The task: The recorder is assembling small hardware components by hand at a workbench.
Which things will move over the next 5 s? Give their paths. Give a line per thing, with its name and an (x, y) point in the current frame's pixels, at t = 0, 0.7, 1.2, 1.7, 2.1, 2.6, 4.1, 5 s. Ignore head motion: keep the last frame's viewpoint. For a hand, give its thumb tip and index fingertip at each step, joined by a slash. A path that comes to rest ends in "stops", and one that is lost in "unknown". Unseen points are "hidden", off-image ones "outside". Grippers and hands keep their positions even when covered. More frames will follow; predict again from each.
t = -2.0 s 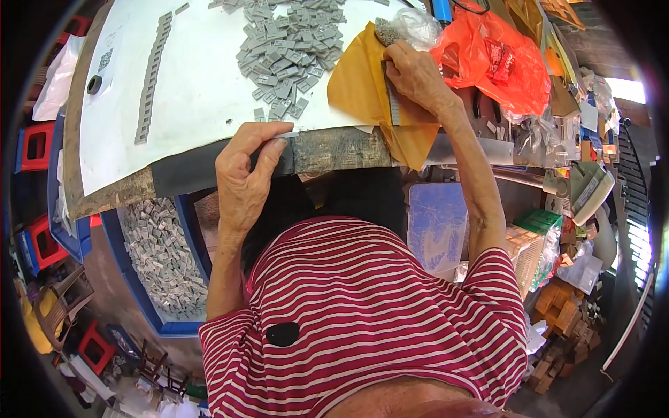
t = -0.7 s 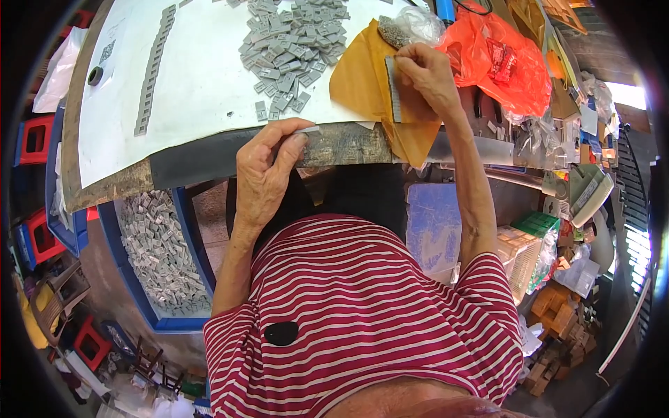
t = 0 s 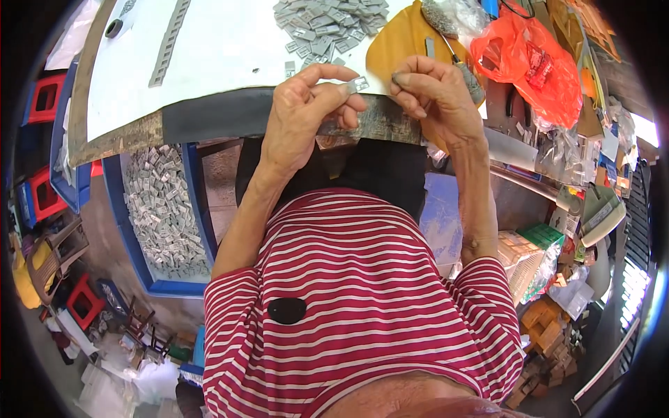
small gray rectangular plate: (356, 85) (359, 90) (359, 94) (358, 101) (359, 103) (349, 76) hidden hidden
tiny gray adhesive pad: (394, 77) (372, 83) (366, 94) (362, 98) hidden hidden hidden hidden
left hand: (346, 87)/(354, 78) (349, 92)/(356, 80) (350, 96)/(355, 80) (350, 104)/(355, 90) (354, 105)/(356, 88) (341, 88)/(343, 69) outside outside
right hand: (403, 77)/(398, 79) (381, 82)/(375, 77) (373, 95)/(369, 87) (370, 99)/(368, 94) (369, 99)/(363, 98) (369, 77)/(357, 78) (391, 126)/(381, 115) (409, 119)/(398, 108)

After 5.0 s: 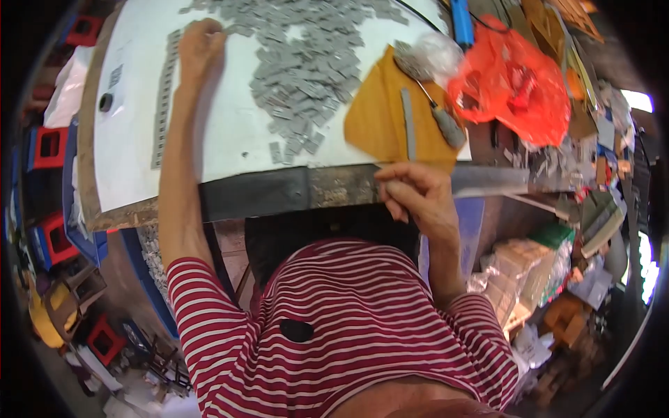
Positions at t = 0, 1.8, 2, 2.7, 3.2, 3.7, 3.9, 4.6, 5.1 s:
tiny gray adhesive pad: hidden hidden hidden hidden hidden hidden hidden (405, 110) (386, 118)
left hand: (216, 36)/(215, 32) (271, 193)/(269, 184) unknown
right hand: (389, 186)/(378, 175) (413, 86)/(414, 81) (412, 85)/(415, 81) (417, 86)/(420, 82) (411, 83)/(413, 76) (413, 81)/(418, 76) (418, 78)/(422, 77) (409, 105)/(418, 118) (390, 117)/(396, 126)

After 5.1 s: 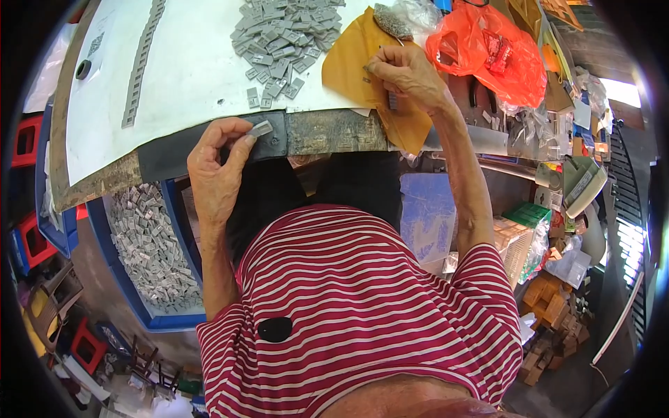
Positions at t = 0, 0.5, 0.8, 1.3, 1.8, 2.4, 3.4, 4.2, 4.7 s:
small gray rectangular plate: (260, 131) (274, 120) (299, 115) (304, 111) (304, 116) (306, 123) (306, 128) (299, 108) (254, 60)
tiny gray adhesive pad: (366, 68) (377, 61) (377, 64) (358, 87) (318, 113) (315, 124) hidden hidden hidden
left hand: (251, 137)/(250, 128) (262, 129)/(263, 115) (287, 125)/(288, 108) (293, 118)/(294, 103) (291, 121)/(294, 108) (293, 126)/(298, 117) (294, 131)/(301, 122) (293, 117)/(296, 100) (250, 69)/(247, 57)
right hand: (370, 66)/(376, 76) (386, 55)/(393, 68) (390, 60)/(394, 69) (364, 81)/(361, 93) (324, 111)/(321, 110) (321, 121)/(322, 118) (314, 126)/(311, 123) (313, 102)/(312, 103) (311, 75)/(300, 71)

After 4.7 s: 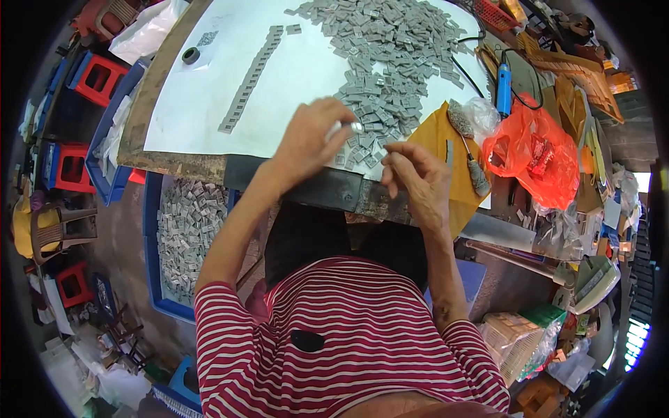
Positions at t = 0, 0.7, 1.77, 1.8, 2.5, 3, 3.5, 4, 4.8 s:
small gray rectangular plate: (353, 126) (302, 41) hidden hidden hidden hidden hidden hidden hidden
small gray rectangular plate: hidden hidden hidden hidden (351, 164) (351, 164) hidden hidden (407, 158)
tiny gray adhesive pad: (429, 169) (429, 169) (429, 169) (429, 169) (429, 169) (429, 169) (416, 169) (420, 166) (411, 169)
left hand: (348, 133)/(349, 122) (300, 44)/(299, 40) (296, 39)/(306, 33) (296, 39)/(307, 32) (335, 136)/(344, 125) (327, 160)/(335, 147) (359, 160)/(360, 149) (360, 155)/(360, 148) (405, 162)/(405, 155)
right hand: (395, 155)/(386, 148) (403, 235)/(397, 228) (392, 237)/(386, 230) (392, 237)/(387, 230) (444, 174)/(445, 171) (424, 171)/(428, 168) (423, 171)/(426, 169) (427, 171)/(429, 172) (410, 168)/(413, 177)

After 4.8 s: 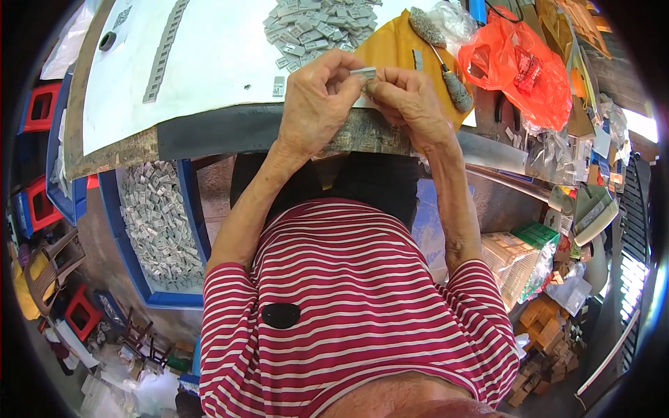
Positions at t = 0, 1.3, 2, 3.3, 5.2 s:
small gray rectangular plate: (363, 73) (351, 93) (351, 102) (232, 1) outside
left hand: (362, 79)/(360, 71) (342, 90)/(350, 84) (344, 95)/(354, 95) (236, 6)/(231, 2) (270, 36)/(271, 26)
right hand: (369, 85)/(374, 95) (362, 92)/(367, 97) (361, 97)/(362, 95) (402, 95)/(392, 94) (390, 134)/(383, 132)

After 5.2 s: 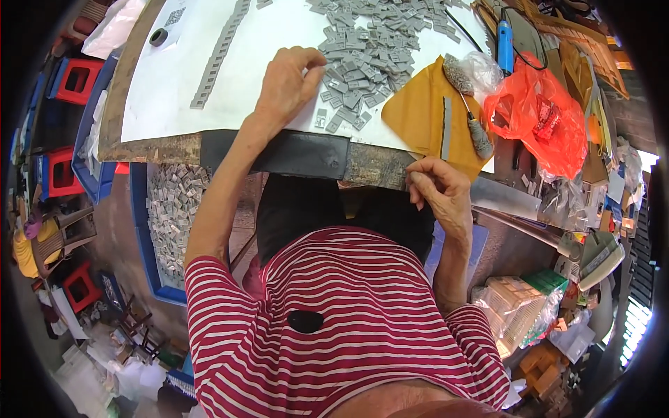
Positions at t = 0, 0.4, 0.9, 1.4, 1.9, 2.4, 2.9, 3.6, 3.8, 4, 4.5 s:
small gray rectangular plate: hidden hidden (346, 100) (352, 118) (363, 121) (382, 120) (380, 129) (376, 133) (379, 132) (383, 134) (378, 136)
tiny gray adhesive pad: hidden hidden hidden hidden hidden (439, 105) (400, 130) (386, 136) stops
left hand: (316, 68)/(318, 58) (327, 76)/(321, 70) (339, 100)/(335, 93) (343, 117)/(341, 110) (355, 118)/(355, 112) (374, 121)/(377, 109) (373, 134)/(376, 120) (375, 133)/(382, 120) (375, 130)/(382, 115) (379, 137)/(381, 120) (366, 134)/(375, 127)
right hand: (415, 175)/(409, 172) (431, 164)/(425, 162) (455, 100)/(455, 94) (451, 101)/(452, 97) (453, 98)/(452, 91) (446, 109)/(442, 112) (408, 130)/(403, 133) (391, 137)/(390, 136) stops

